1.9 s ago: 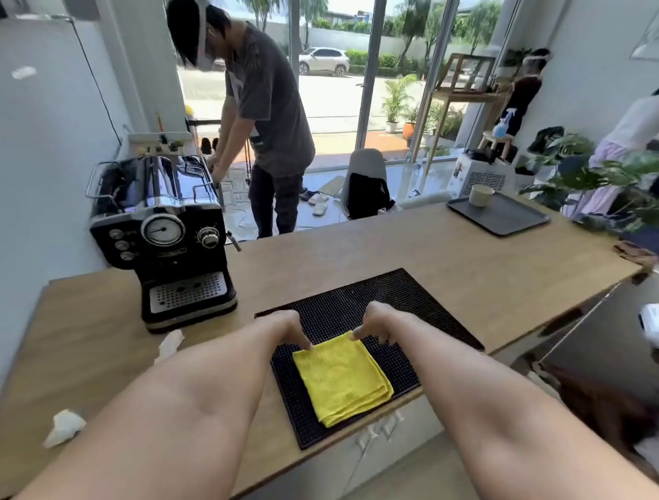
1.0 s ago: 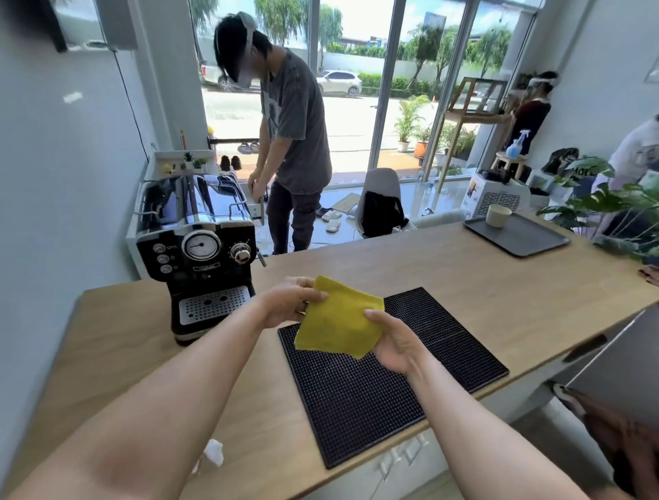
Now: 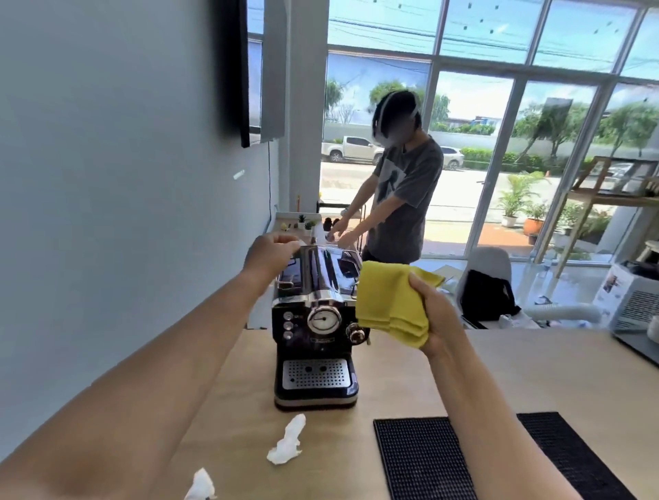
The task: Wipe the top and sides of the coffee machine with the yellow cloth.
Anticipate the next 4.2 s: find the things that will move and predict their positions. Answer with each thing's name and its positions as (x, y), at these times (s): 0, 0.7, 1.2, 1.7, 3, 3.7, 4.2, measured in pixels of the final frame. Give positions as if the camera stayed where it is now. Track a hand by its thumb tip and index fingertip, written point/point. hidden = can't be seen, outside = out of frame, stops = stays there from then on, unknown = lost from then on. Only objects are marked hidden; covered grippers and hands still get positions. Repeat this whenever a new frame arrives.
yellow cloth: (392, 300) (350, 244) (315, 244) (316, 247) (308, 261) (312, 276) (320, 278)
left hand: (300, 244)/(300, 243) (288, 252)/(292, 258) (282, 254)/(283, 250) (282, 254)/(286, 252) (281, 254)/(289, 263) (282, 256)/(285, 267) (282, 255)/(285, 267)
right hand: (407, 275)/(391, 278) (344, 227)/(344, 240) (304, 245)/(309, 256) (301, 248)/(303, 258) (309, 262)/(316, 271) (308, 285)/(309, 289) (319, 282)/(327, 295)

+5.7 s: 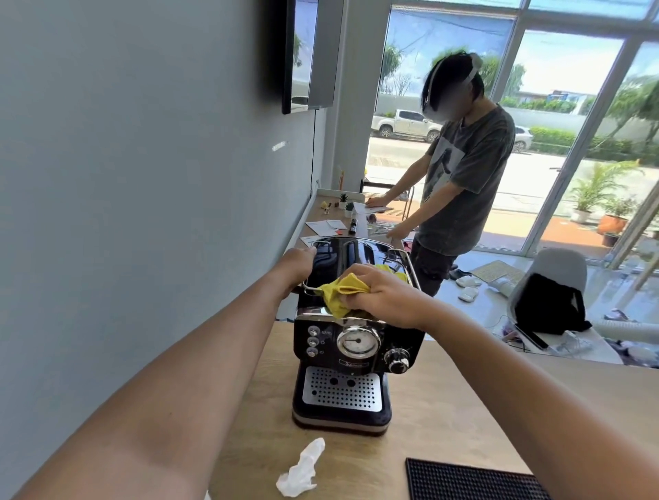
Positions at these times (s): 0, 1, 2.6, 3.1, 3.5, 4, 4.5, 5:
yellow cloth: (345, 292) (366, 270) (345, 265) (429, 211) (370, 233) (418, 269) (450, 320) (402, 262)
left hand: (313, 247)/(314, 260) (309, 259)/(316, 269) (305, 256)/(310, 265) (313, 245)/(308, 236) (319, 256)/(315, 231) stops
right hand: (338, 294)/(340, 301) (362, 273)/(381, 292) (338, 274)/(341, 282) (444, 174)/(436, 191) (361, 232)/(370, 244) (420, 261)/(411, 276) (472, 276)/(457, 290) (348, 254)/(356, 270)

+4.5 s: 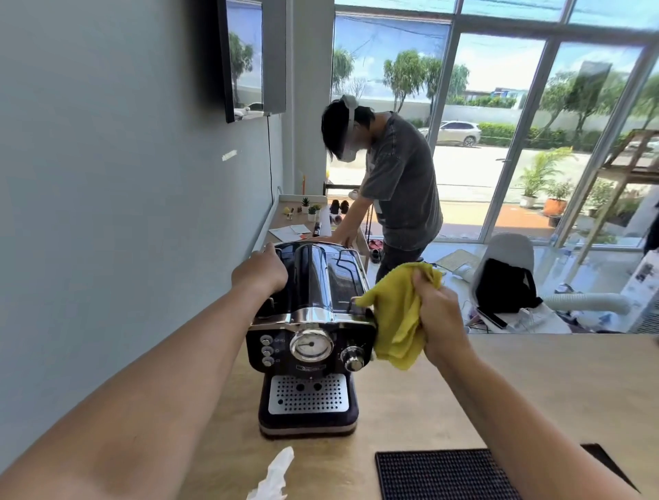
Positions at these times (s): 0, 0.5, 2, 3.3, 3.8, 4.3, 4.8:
yellow cloth: (398, 312) (353, 261) (347, 310) (332, 268) (326, 249) (297, 258) (307, 265)
left hand: (266, 268)/(267, 240) (269, 267)/(266, 241) (264, 271)/(269, 240) (263, 264)/(263, 267) stops
right hand: (415, 268)/(402, 283) (298, 259)/(309, 274) (341, 343)/(309, 325) (333, 240)/(343, 212) (296, 259)/(308, 260) (282, 274)/(276, 265) (306, 266)/(312, 271)

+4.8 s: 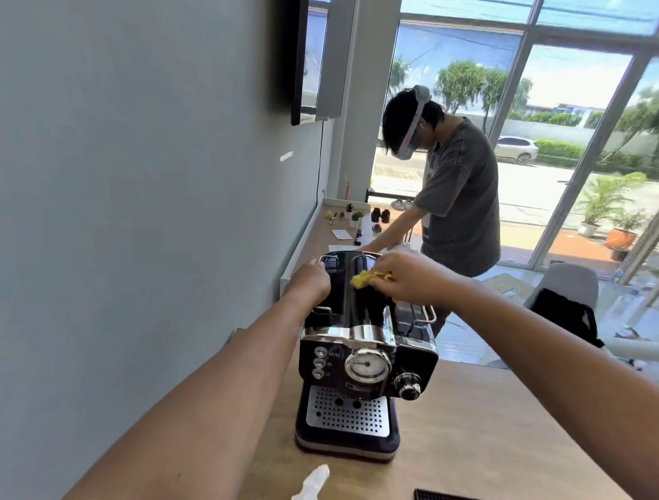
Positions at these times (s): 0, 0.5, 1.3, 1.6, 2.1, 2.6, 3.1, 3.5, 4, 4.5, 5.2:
yellow cloth: (367, 278) (342, 253) (365, 273) (354, 303) (354, 303) (361, 312) (369, 315) (366, 321) (372, 267) (392, 275) (409, 261)
left hand: (314, 267)/(320, 274) (316, 263)/(318, 272) (318, 264)/(322, 268) (322, 263)/(328, 260) (319, 263)/(323, 259) (317, 263)/(324, 265) (316, 270)/(323, 272) (312, 274)/(316, 260) (311, 272)/(315, 268) (311, 272)/(316, 268) (309, 276)/(317, 246)
right hand: (367, 279)/(370, 284) (339, 247)/(342, 256) (357, 272)/(353, 264) (347, 307)/(340, 299) (351, 303)/(336, 294) (360, 321)/(343, 309) (364, 336)/(352, 322) (368, 355)/(357, 331) (372, 274)/(370, 278) (392, 292)/(386, 290) (400, 249)/(398, 255)

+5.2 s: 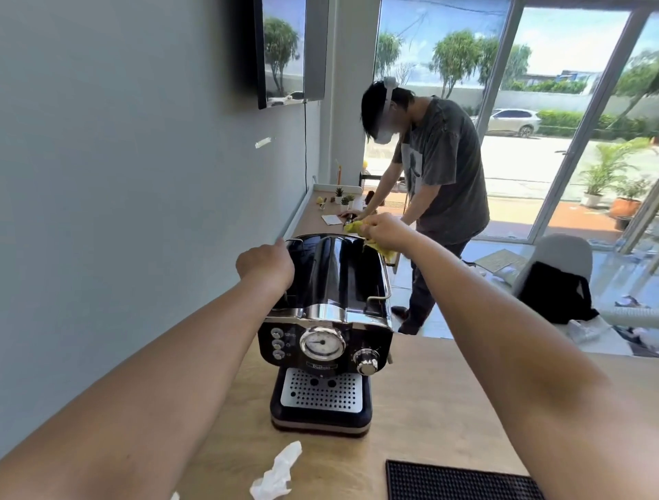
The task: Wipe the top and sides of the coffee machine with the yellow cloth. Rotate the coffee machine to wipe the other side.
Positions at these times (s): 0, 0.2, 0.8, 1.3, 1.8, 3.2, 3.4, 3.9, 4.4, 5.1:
yellow cloth: (373, 239) (366, 237) (392, 303) (422, 314) (392, 275) (329, 349) (312, 353) (391, 260) (358, 254) (363, 283)
black espresso machine: (323, 334) (323, 334) (323, 334) (323, 334) (326, 332) (311, 337) stops
left hand: (269, 261)/(279, 231) (270, 260)/(279, 231) (271, 256)/(276, 247) (269, 264)/(277, 251) (283, 256)/(286, 263) (319, 242)/(323, 244) (322, 244)/(325, 248) (321, 242)/(323, 235) (327, 260)/(325, 258) (327, 269)/(361, 259)
right hand: (363, 228)/(363, 234) (367, 234)/(371, 248) (393, 275)/(398, 298) (420, 259)/(426, 299) (379, 263)/(370, 254) (306, 298)/(302, 302) (295, 296)/(292, 297) (390, 211)/(390, 239) (357, 248)/(367, 262) (373, 277)/(359, 269)

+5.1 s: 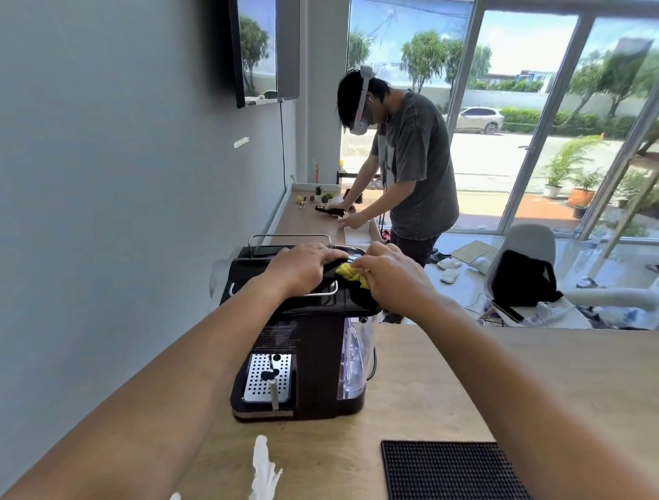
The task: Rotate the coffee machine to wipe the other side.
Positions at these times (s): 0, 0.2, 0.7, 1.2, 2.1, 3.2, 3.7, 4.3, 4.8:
yellow cloth: (352, 273) (354, 281) (366, 285) (403, 272) (371, 263) (367, 319) (370, 302) (371, 283) (377, 331)
left hand: (316, 261)/(349, 251) (315, 261)/(349, 251) (313, 262)/(348, 252) (336, 257)/(349, 254) (365, 271)/(343, 252) (392, 280)/(345, 255) (393, 282)/(350, 260) (388, 280)/(352, 257) (382, 269)/(348, 257)
right hand: (362, 266)/(347, 260) (362, 269)/(346, 268) (374, 269)/(354, 279) (405, 252)/(391, 257) (371, 247)/(356, 241) (364, 300)/(353, 293) (371, 282)/(362, 272) (373, 271)/(366, 256) (384, 309)/(374, 291)

